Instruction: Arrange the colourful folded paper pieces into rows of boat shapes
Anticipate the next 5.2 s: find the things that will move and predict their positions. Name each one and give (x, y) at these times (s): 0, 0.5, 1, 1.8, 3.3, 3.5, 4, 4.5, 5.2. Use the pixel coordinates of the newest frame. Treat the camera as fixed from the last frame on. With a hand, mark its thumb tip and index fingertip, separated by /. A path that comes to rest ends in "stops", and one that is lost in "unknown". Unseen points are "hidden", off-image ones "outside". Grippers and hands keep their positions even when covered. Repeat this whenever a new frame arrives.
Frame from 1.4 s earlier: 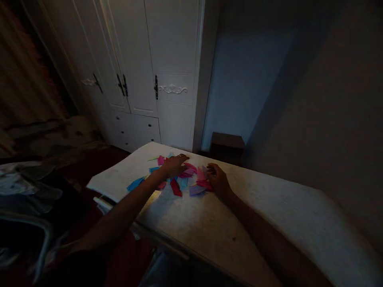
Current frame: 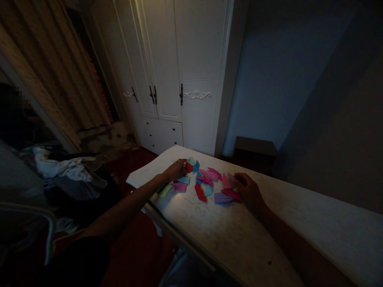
red folded paper boat: (189, 167) (189, 167) (189, 168) hidden hidden hidden hidden hidden (171, 176)
yellow folded paper boat: (166, 191) (166, 191) (166, 191) (166, 191) (166, 191) (166, 191) (166, 191) (168, 187) (170, 182)
left hand: (186, 171)/(189, 162) (183, 167)/(182, 161) (189, 174)/(189, 162) (187, 176)/(190, 168) (201, 168)/(203, 166) (196, 168)/(195, 169) (215, 193)/(215, 184) (186, 192)/(188, 181) (173, 182)/(167, 172)
right hand: (235, 180)/(234, 176) (234, 180)/(234, 176) (234, 181)/(234, 177) (234, 180)/(233, 176) (235, 180)/(233, 176) (235, 180)/(233, 176) (226, 184)/(224, 176) (228, 184)/(225, 179) (227, 184)/(224, 183)

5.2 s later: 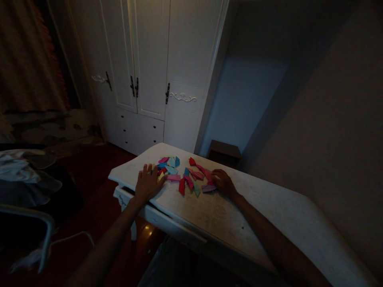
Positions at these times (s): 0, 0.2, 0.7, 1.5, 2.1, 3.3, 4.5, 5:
yellow folded paper boat: (161, 177) (160, 176) (158, 175) (152, 171) hidden hidden (156, 171) (156, 171)
left hand: (164, 176)/(156, 167) (161, 175)/(158, 171) (156, 173)/(153, 168) (150, 173)/(150, 166) (161, 176)/(159, 171) (153, 174)/(152, 166) (157, 174)/(149, 167) (150, 174)/(144, 165)
right hand: (212, 177)/(210, 176) (209, 176)/(206, 176) (192, 175)/(189, 168) (192, 170)/(191, 167) (192, 171)/(191, 169) (188, 171)/(188, 174) (239, 202)/(232, 200) (239, 204)/(233, 202)

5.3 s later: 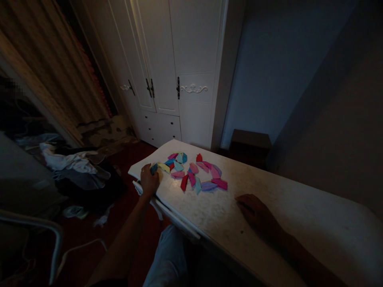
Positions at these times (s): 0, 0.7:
right hand: (241, 205)/(234, 202) (239, 198)/(234, 195)

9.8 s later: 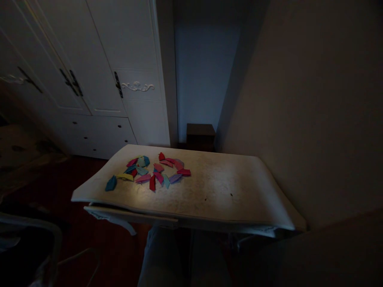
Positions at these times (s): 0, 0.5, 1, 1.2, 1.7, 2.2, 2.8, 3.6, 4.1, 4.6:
magenta folded paper boat: (184, 172) (184, 172) (184, 172) (184, 172) (184, 172) (190, 170) (201, 164) stops

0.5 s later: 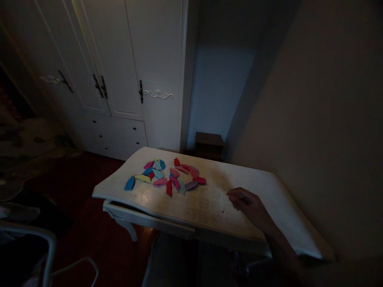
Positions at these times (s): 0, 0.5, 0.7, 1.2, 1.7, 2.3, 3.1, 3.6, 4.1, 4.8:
magenta folded paper boat: (199, 180) (199, 180) (199, 180) (199, 180) (205, 178) (217, 174) (223, 176) (222, 175) (220, 176) (219, 179)
right hand: (231, 198)/(227, 197) (201, 191)/(202, 178) (203, 189)/(205, 175) (205, 186)/(201, 176) (210, 183)/(208, 179) (221, 181)/(220, 178) (228, 180)/(222, 180) (225, 183)/(220, 184) (223, 181)/(220, 185) (222, 182)/(220, 183)

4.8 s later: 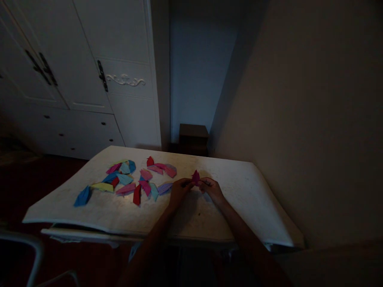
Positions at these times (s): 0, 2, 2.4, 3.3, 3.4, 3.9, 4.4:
magenta folded paper boat: (196, 178) (255, 169) stops
left hand: (195, 182)/(195, 182) (196, 188)/(198, 187) (196, 188)/(198, 188) (150, 189)/(151, 187) (143, 188)/(143, 186) (150, 184)/(151, 179) (166, 190)/(168, 186)
right hand: (198, 182)/(198, 182) (250, 175)/(253, 169) (248, 176)/(251, 170) (233, 183)/(236, 186) (232, 183)/(235, 188) stops

